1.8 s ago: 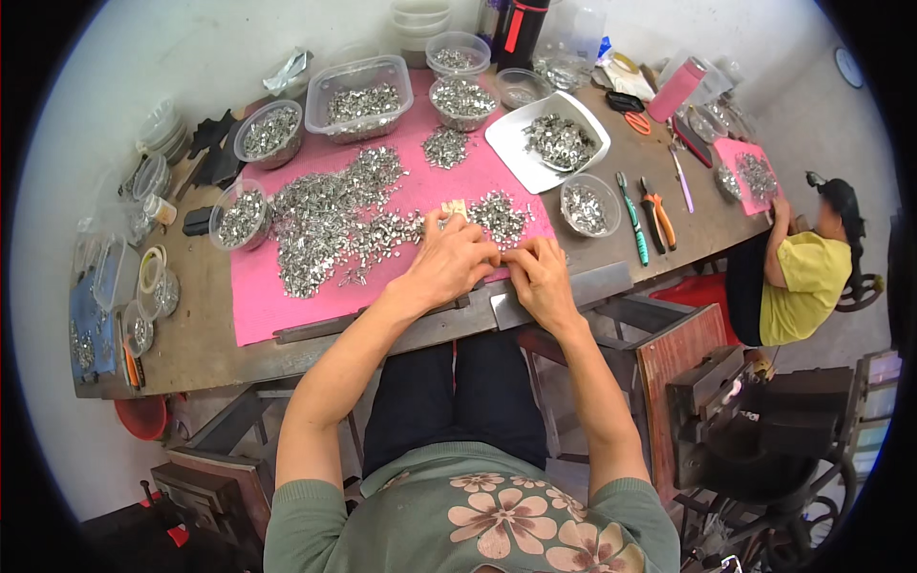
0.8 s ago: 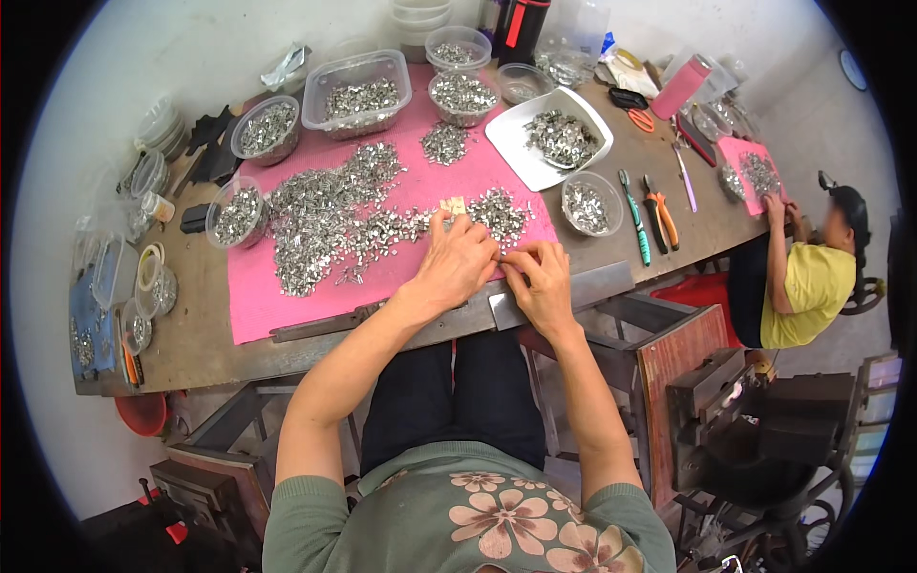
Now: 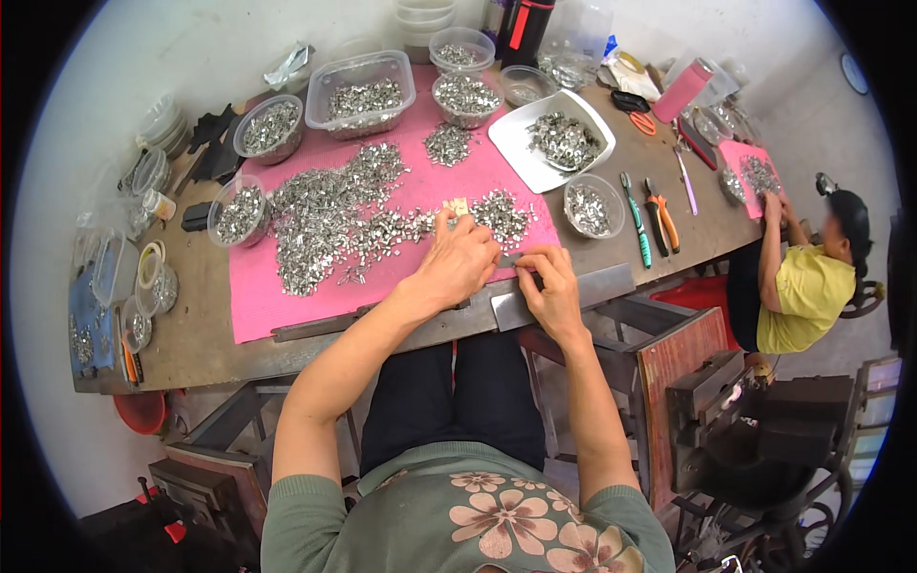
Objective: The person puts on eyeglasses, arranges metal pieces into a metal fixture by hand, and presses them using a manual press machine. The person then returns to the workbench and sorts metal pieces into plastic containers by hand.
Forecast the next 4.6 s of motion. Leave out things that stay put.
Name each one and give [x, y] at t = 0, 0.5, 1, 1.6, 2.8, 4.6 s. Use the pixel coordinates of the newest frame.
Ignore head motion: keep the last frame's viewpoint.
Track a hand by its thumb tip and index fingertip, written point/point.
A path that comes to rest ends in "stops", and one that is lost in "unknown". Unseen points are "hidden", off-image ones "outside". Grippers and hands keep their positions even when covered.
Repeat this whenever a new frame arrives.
long dark metal fixture: [360, 318] [360, 318] [357, 320] [360, 318] [413, 306] [391, 311]
left hand: [490, 265]/[489, 260] [441, 279]/[440, 274] [432, 300]/[427, 294] [435, 300]/[432, 290] [400, 302]/[398, 295] [334, 286]/[332, 283]
right hand: [522, 268]/[522, 262] [519, 266]/[521, 263] [452, 297]/[449, 290] [528, 258]/[525, 252] [454, 304]/[446, 296] [569, 216]/[569, 212]

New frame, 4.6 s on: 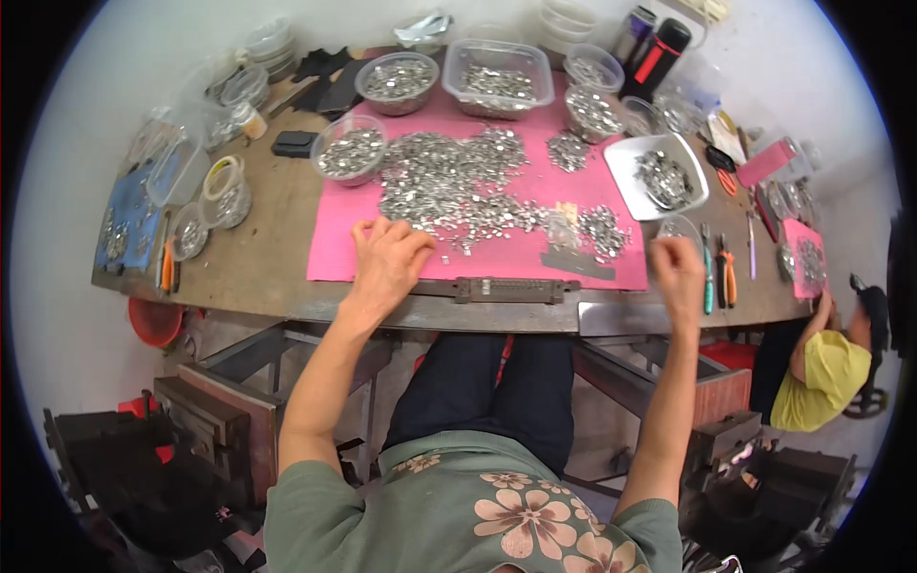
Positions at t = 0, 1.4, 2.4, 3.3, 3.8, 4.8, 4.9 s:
long dark metal fixture: [480, 289] [499, 286] [460, 289] stops
left hand: [429, 250]/[429, 246] [489, 287]/[488, 280] [429, 243]/[426, 239] [441, 241]/[441, 235] [433, 246]/[429, 243] [452, 189]/[449, 177] [454, 192]/[452, 178]
right hand: [658, 248]/[659, 245] [554, 286]/[556, 284] [529, 261]/[528, 256] [462, 229]/[464, 225] [480, 232]/[483, 228] [425, 82]/[419, 75] [417, 84]/[412, 79]

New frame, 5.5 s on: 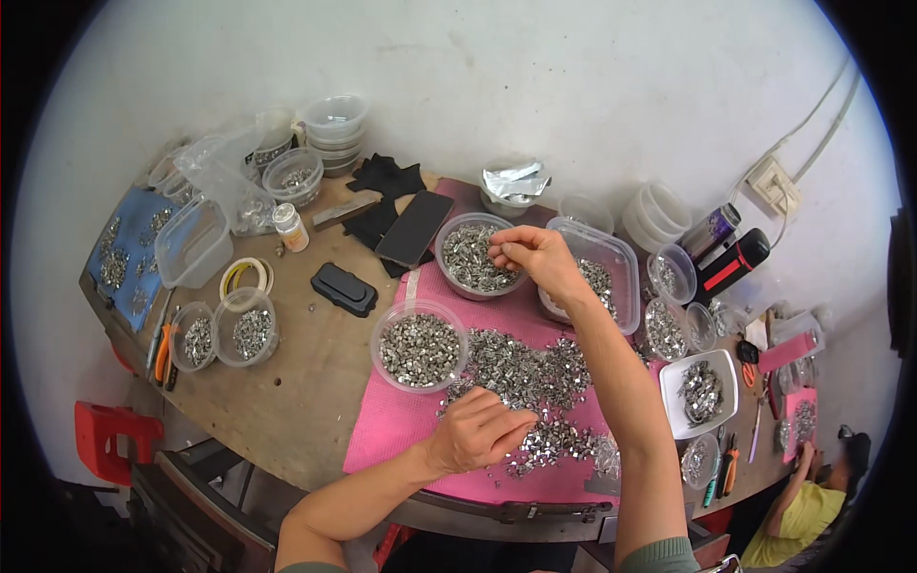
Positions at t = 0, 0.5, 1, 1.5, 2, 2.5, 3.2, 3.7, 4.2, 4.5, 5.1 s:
left hand: [526, 424]/[531, 414] [521, 421]/[531, 415] [524, 422]/[528, 415] [524, 422]/[528, 415] [525, 422]/[528, 415] [526, 421]/[529, 413] [527, 423]/[530, 414] [527, 423]/[529, 414] [528, 425]/[531, 417] [527, 435]/[521, 431] [527, 438]/[506, 440]
right hand: [507, 245]/[492, 239] [508, 244]/[498, 228] [507, 248]/[496, 229] [510, 244]/[501, 225] [494, 269]/[485, 261] [497, 273]/[499, 269] [503, 274]/[497, 269] [501, 268]/[503, 267] [510, 262]/[506, 255] [519, 319]/[514, 312] [514, 344]/[512, 335]

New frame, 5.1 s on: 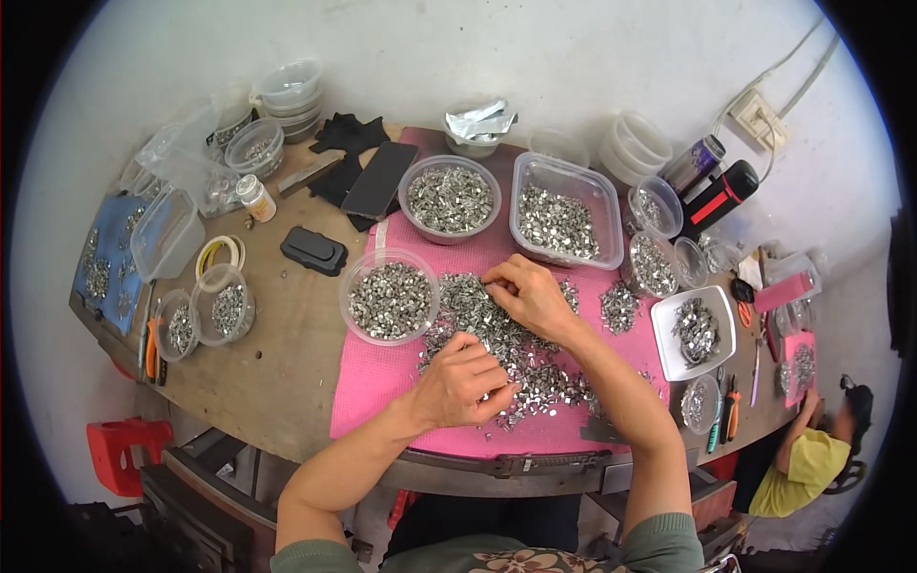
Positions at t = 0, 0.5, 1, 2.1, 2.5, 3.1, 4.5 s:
left hand: [514, 386]/[492, 389] [499, 348]/[491, 342] [489, 335]/[484, 324] [484, 330]/[484, 339] [486, 332]/[486, 341] [483, 328]/[483, 337] [485, 342]/[470, 360]
right hand: [492, 288]/[490, 278] [502, 287]/[503, 284] [499, 329]/[495, 318] [501, 322]/[492, 319] [497, 321]/[490, 320] [495, 311]/[494, 309] [656, 146]/[658, 142]

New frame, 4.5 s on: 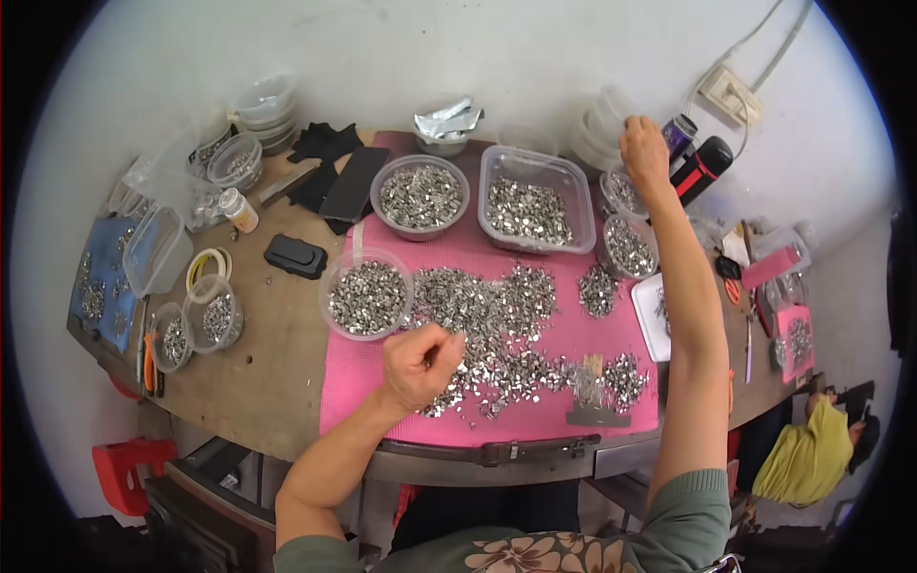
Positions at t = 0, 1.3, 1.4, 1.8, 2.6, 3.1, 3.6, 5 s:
clear round plastic bowl: [619, 115] [641, 115] [649, 99] [482, 255] [351, 384] [374, 395] [396, 388] [356, 394]
handful of small metal pieces: hidden hidden hidden hidden hidden [431, 284] [439, 276] [371, 389]
left hand: [460, 336]/[447, 355] [490, 343]/[473, 354] [491, 345]/[473, 357] [397, 334]/[366, 303] [378, 416]/[356, 419] [392, 432]/[370, 424] [406, 423]/[383, 412] [376, 423]/[358, 426]
right hand: [625, 132]/[627, 128] [653, 131]/[657, 130] [653, 125]/[659, 124] [527, 296]/[530, 289] [481, 301]/[493, 263] [423, 303]/[424, 272] [431, 270]/[444, 265] [448, 314]/[446, 298]

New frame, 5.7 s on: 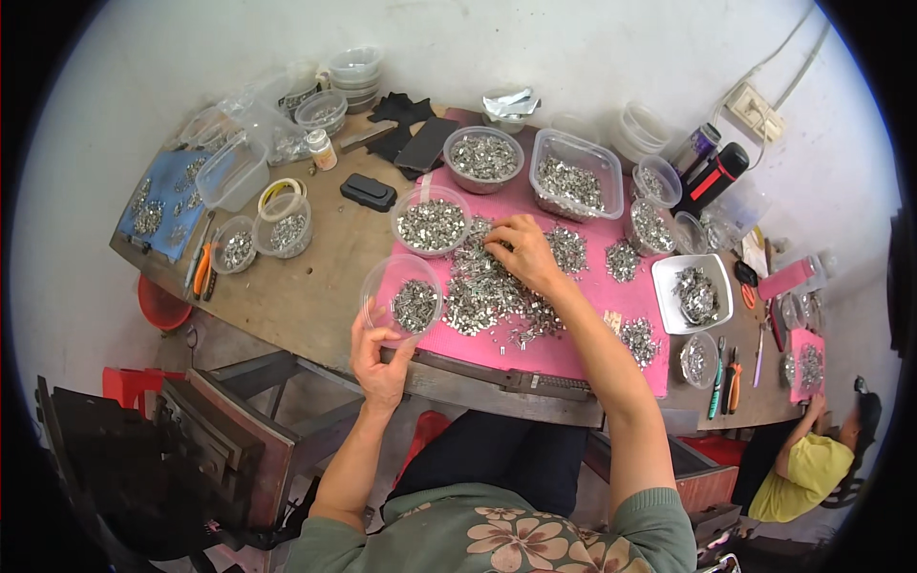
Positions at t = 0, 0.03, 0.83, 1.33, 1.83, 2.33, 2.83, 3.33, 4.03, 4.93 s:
clear round plastic bowl: [403, 298] [402, 298] [411, 300] [416, 304] [452, 298] [435, 313] [415, 311] [417, 311] [424, 312] [425, 313]
handful of small metal pieces: [415, 305] [415, 305] [420, 309] [422, 313] [451, 307] [440, 322] [424, 318] stops
left hand: [413, 338]/[395, 333] [414, 338]/[396, 334] [417, 340]/[402, 337] [421, 344]/[405, 337] [444, 341]/[433, 330] [434, 355]/[420, 347] [423, 350]/[407, 346] stops
right hand: [488, 246]/[488, 240] [484, 249]/[484, 243] [471, 251]/[471, 233] [480, 248]/[490, 242] [464, 235]/[468, 242] [479, 241]/[482, 245] [483, 253]/[490, 233] [507, 236]/[503, 223] [526, 263]/[525, 240] [512, 257]/[510, 234]

